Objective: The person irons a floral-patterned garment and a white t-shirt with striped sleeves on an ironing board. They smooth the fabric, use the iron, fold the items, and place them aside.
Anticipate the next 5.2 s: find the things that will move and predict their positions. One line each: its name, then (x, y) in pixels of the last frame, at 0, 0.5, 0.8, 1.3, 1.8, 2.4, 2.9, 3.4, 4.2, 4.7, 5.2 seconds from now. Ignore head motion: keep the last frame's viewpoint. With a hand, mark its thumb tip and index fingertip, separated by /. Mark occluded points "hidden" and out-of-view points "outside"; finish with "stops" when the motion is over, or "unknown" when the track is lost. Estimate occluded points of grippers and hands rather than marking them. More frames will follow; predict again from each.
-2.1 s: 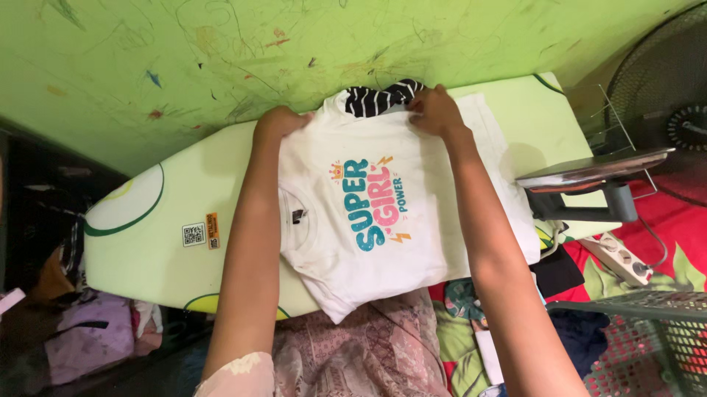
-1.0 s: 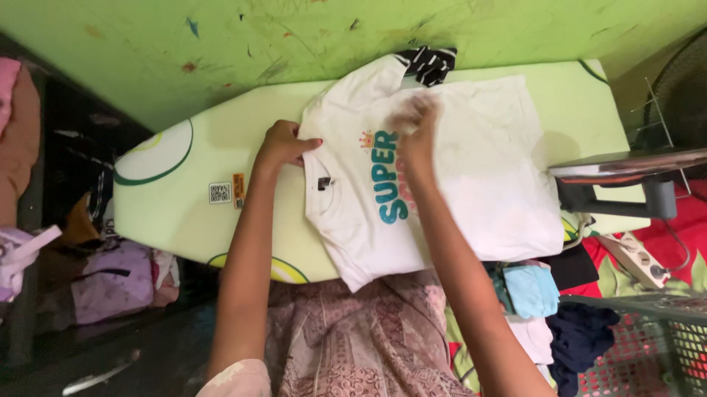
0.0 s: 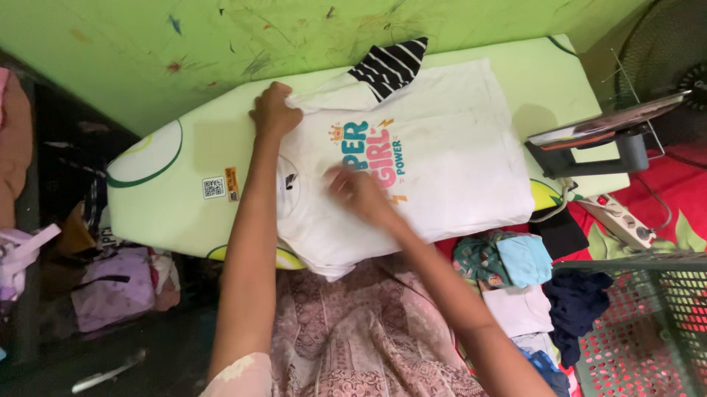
clothes iron: (597, 138) (597, 138) (597, 138) (597, 138) (502, 127) (381, 113) (314, 107) (322, 127) (417, 115) (500, 92) (492, 99)
left hand: (298, 111)/(284, 91) (310, 71)/(312, 55) (354, 124)/(348, 104) (360, 136)/(345, 108) (331, 127)/(315, 111) (272, 125)/(252, 128) (268, 130)/(256, 136) (262, 130)/(255, 136) (359, 119)/(343, 94) (368, 115)/(342, 89) (369, 117)/(353, 86)
right hand: (332, 190)/(329, 177) (394, 60)/(397, 57) (392, 109)/(392, 90) (537, 169)/(568, 165) (482, 126)/(511, 115) (355, 116)/(376, 89) (287, 103)/(314, 80) (300, 125)/(323, 102) (390, 106)/(416, 94) (475, 76)/(506, 74) (470, 84)/(498, 80)

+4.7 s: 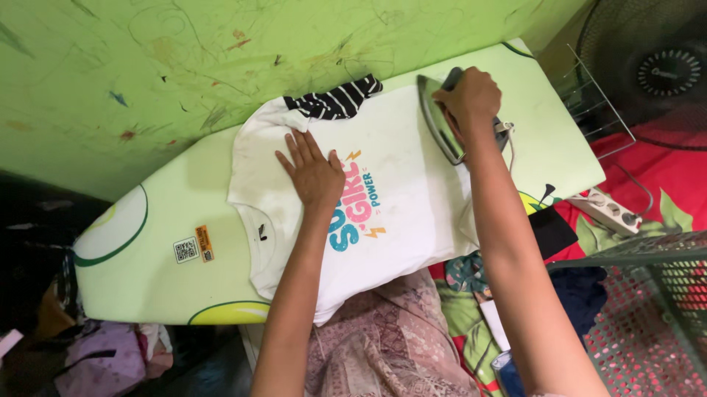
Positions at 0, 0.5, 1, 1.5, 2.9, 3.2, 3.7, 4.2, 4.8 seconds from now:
white Super Girl t-shirt with striped sleeves: (365, 193) (365, 193) (365, 193) (365, 193) (365, 193) (365, 193) (354, 184) stops
clothes iron: (455, 116) (449, 124) (411, 171) (496, 178) (419, 232) (383, 244) (349, 253) (321, 274) (273, 223)
left hand: (333, 152)/(304, 131) (335, 154)/(314, 127) (331, 155)/(314, 129) (330, 157)/(315, 131) (262, 218)/(231, 215) (255, 225)/(239, 232) (254, 227)/(243, 237) (254, 228)/(241, 239) (254, 222)/(245, 234)
right hand: (431, 100)/(460, 94) (427, 108)/(453, 101) (389, 157)/(413, 148) (471, 156)/(504, 150) (397, 228)/(422, 204) (363, 248)/(385, 219) (326, 250)/(349, 219) (310, 267)/(326, 237) (266, 172)/(269, 159)

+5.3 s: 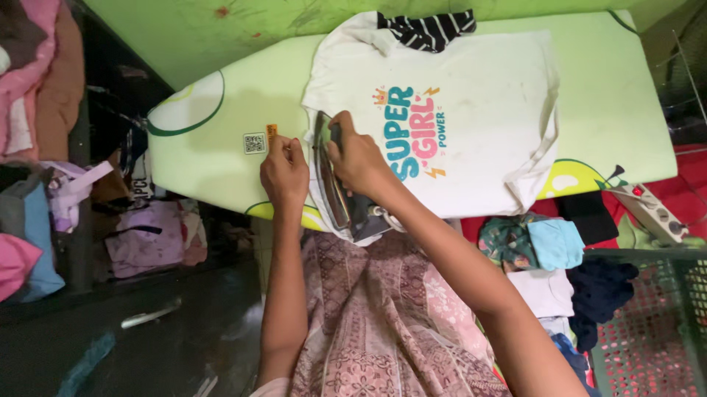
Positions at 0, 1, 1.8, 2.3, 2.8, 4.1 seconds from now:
clothes iron: (345, 182) (551, 152) (515, 92) (575, 114) (524, 136) (596, 160)
left hand: (298, 140)/(296, 151) (446, 171)/(433, 135) (452, 151)/(433, 117) (467, 126)/(446, 90) (463, 125)/(445, 91) (460, 128)/(442, 93)
right hand: (329, 146)/(334, 130) (555, 124)/(585, 106) (514, 66)/(550, 45) (574, 89)/(613, 81) (526, 107)/(555, 92) (602, 128)/(647, 125)

